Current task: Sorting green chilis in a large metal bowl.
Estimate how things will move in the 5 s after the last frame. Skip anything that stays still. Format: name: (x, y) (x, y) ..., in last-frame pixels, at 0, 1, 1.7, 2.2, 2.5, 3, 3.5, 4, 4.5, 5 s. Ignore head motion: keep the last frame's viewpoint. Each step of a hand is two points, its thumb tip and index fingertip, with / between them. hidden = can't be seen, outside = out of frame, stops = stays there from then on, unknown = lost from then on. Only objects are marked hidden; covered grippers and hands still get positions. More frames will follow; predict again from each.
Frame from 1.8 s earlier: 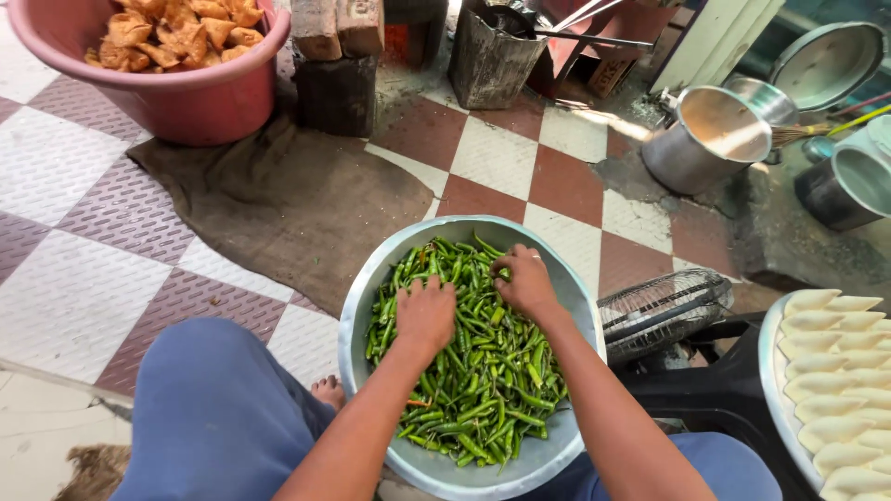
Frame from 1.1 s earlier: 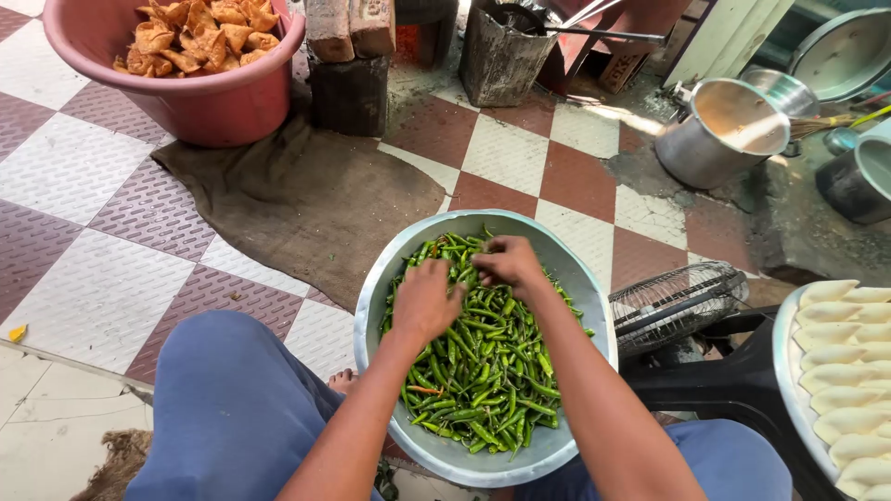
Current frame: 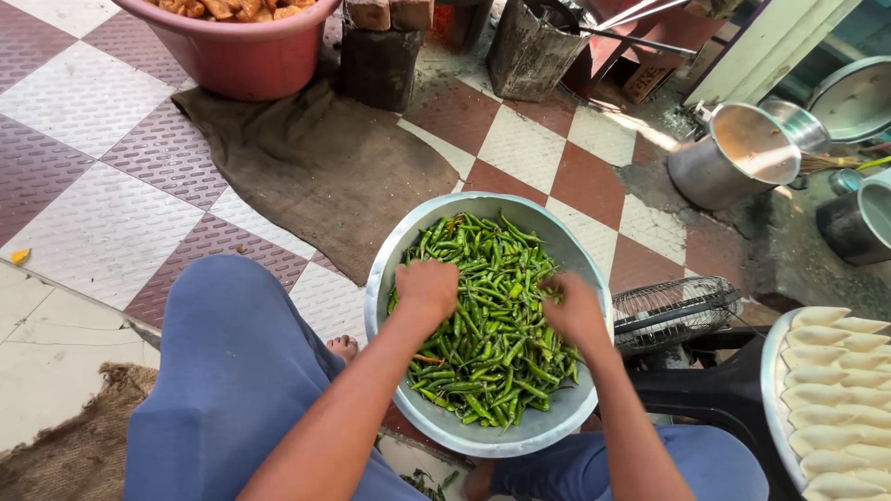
green chili: hidden (533, 284) (554, 313) (524, 314) hidden hidden hidden hidden hidden hidden
left hand: (443, 294)/(446, 285) (526, 296)/(515, 286) (547, 316)/(547, 306) (513, 322)/(511, 324) (504, 299)/(488, 319) (432, 270)/(431, 264) (424, 269)/(419, 260) (472, 289)/(476, 265) (442, 314)/(427, 253) (439, 310)/(442, 267)
right hand: (545, 298)/(542, 283) (529, 304)/(535, 284) (563, 304)/(555, 300) (532, 304)/(531, 299) (525, 306)/(526, 289) (452, 232)/(460, 227) (437, 269)/(440, 253) (508, 286)/(504, 281) (455, 262)/(461, 226) (512, 371)/(508, 341)

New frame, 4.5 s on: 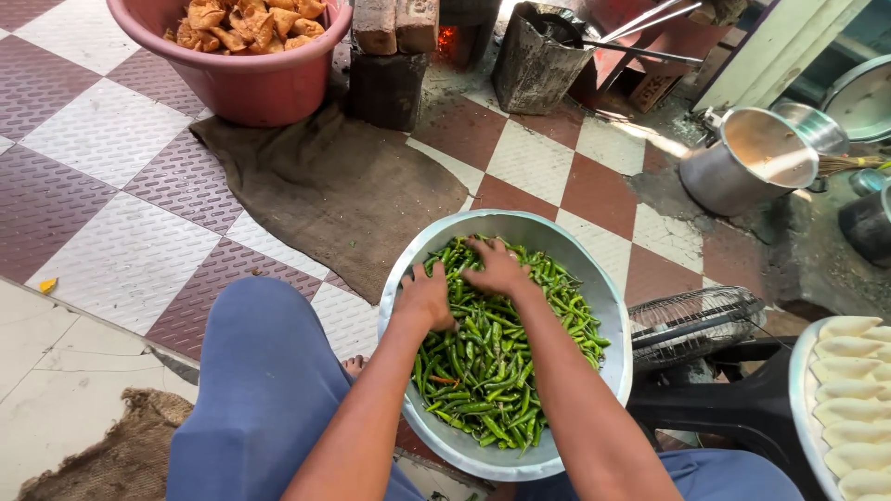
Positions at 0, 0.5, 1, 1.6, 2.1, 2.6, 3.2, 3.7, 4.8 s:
left hand: (454, 327)/(438, 266) (451, 322)/(452, 280) (454, 294)/(460, 269) (440, 331)/(458, 292) (446, 296)/(461, 269) (455, 299)/(444, 284) (544, 346)/(532, 351) (544, 336)/(525, 351) (533, 338)/(522, 339)
right hand: (466, 275)/(471, 239) (525, 382)/(521, 353) (527, 293)/(509, 283) (561, 350)/(558, 333) (538, 340)/(538, 325) (580, 350)/(577, 343) (569, 343)/(564, 333) (564, 330)/(562, 324) (555, 348)/(555, 342)

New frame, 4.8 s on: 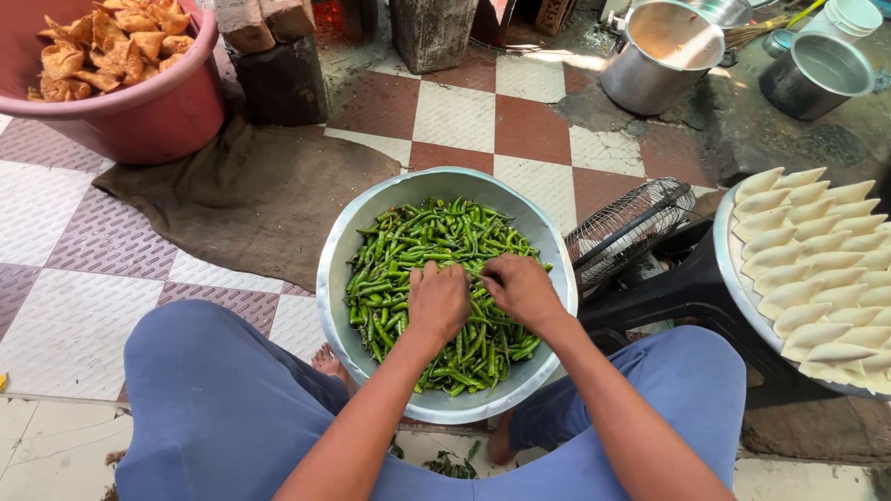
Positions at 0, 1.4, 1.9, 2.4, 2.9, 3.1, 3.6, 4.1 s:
green chili: hidden hidden hidden hidden hidden hidden (406, 252) (426, 260)
left hand: (466, 281)/(459, 285) (461, 321)/(466, 302) (429, 310)/(420, 280) (420, 301)/(419, 267) (412, 292)/(402, 259) (408, 287)/(403, 260) (420, 256)/(415, 242) (410, 250)/(405, 235)
right hand: (485, 283)/(486, 278) (508, 273)/(498, 274) (481, 258)/(477, 235) (449, 222)/(452, 207) (445, 277)/(432, 256) (475, 310)/(458, 284) (516, 282)/(497, 273) (448, 270)/(445, 254)

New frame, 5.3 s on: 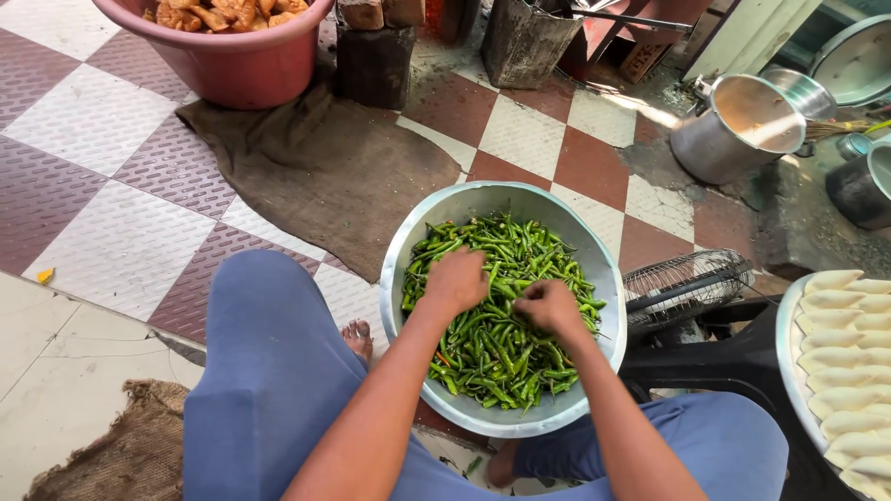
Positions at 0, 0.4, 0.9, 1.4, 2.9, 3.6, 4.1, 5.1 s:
left hand: (483, 277)/(481, 265) (518, 276)/(512, 276) (491, 253)/(495, 274) (456, 246)/(442, 254) (568, 316)/(559, 299) (516, 278)/(499, 310) (521, 365)/(540, 334) (476, 254)/(478, 252)
right hand: (516, 305)/(525, 298) (528, 286)/(535, 277) (514, 254)/(513, 247) (483, 299)/(489, 295) (589, 292)/(578, 292) (556, 283)/(556, 264) (574, 368)/(563, 353) (561, 344)/(553, 337)

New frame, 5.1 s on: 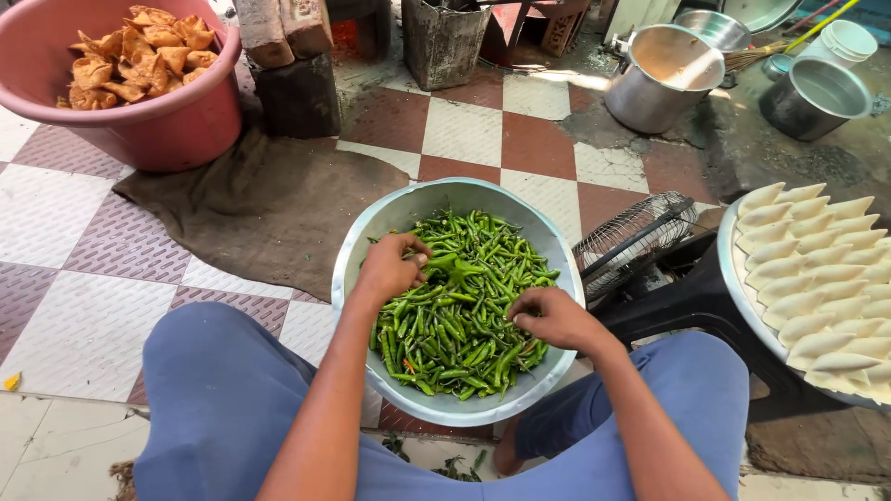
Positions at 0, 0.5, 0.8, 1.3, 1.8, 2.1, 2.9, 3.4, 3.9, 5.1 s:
large metal bowl of green chilis: (458, 302) (458, 302) (458, 302) (458, 302) (458, 302) (458, 302) (458, 302) (458, 302) (464, 308) (471, 288)
green chili: (445, 263) (481, 269) (492, 279) (465, 293) hidden hidden hidden hidden hidden hidden
left hand: (419, 258)/(421, 255) (445, 276)/(454, 271) (482, 291)/(482, 299) (463, 283)/(458, 309) (428, 270)/(422, 258) (427, 259)/(427, 255) (490, 301)/(484, 291) (464, 300)/(436, 291) (349, 285)/(340, 281) (346, 262)/(341, 283)
right hand: (519, 324)/(512, 320) (507, 268)/(502, 265) (508, 258)/(508, 258) (489, 275)/(489, 271) (512, 309)/(503, 307) (499, 290)/(495, 276) (496, 304)/(498, 296) (511, 307)/(509, 288) (566, 313)/(567, 304) (602, 272)/(591, 284)

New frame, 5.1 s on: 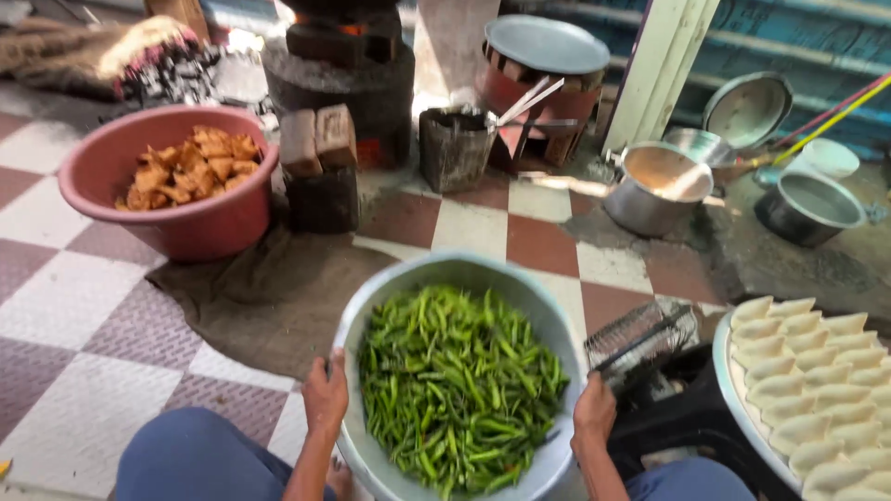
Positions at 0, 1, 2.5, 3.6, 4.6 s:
large metal bowl of green chilis: (461, 384) (464, 384) (450, 406) stops
left hand: (339, 352)/(332, 373) (346, 355)/(337, 368) (427, 367)/(413, 353) (471, 406)/(465, 425) (422, 392)/(420, 372)
right hand: (596, 372)/(587, 383) (602, 365)/(587, 381) (483, 367)/(485, 359) (468, 382)/(467, 382) (453, 376)/(453, 369)

